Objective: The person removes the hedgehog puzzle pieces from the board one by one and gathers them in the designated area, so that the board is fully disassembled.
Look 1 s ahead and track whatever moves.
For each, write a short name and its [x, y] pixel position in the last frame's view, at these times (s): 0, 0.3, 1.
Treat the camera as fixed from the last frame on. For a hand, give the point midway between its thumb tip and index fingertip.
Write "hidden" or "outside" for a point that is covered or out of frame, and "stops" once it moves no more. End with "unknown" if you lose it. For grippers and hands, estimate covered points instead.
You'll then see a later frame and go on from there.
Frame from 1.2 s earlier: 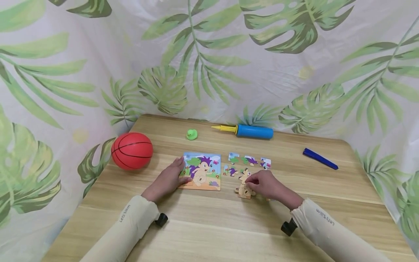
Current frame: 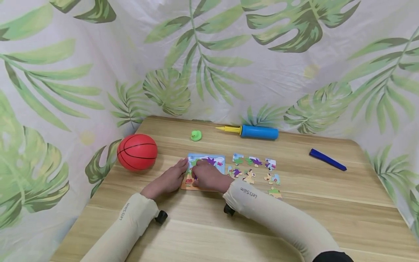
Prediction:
orange corner puzzle piece with red mushroom: [189, 182] [190, 180] [217, 176]
right hand: [187, 180] [184, 175] [208, 171]

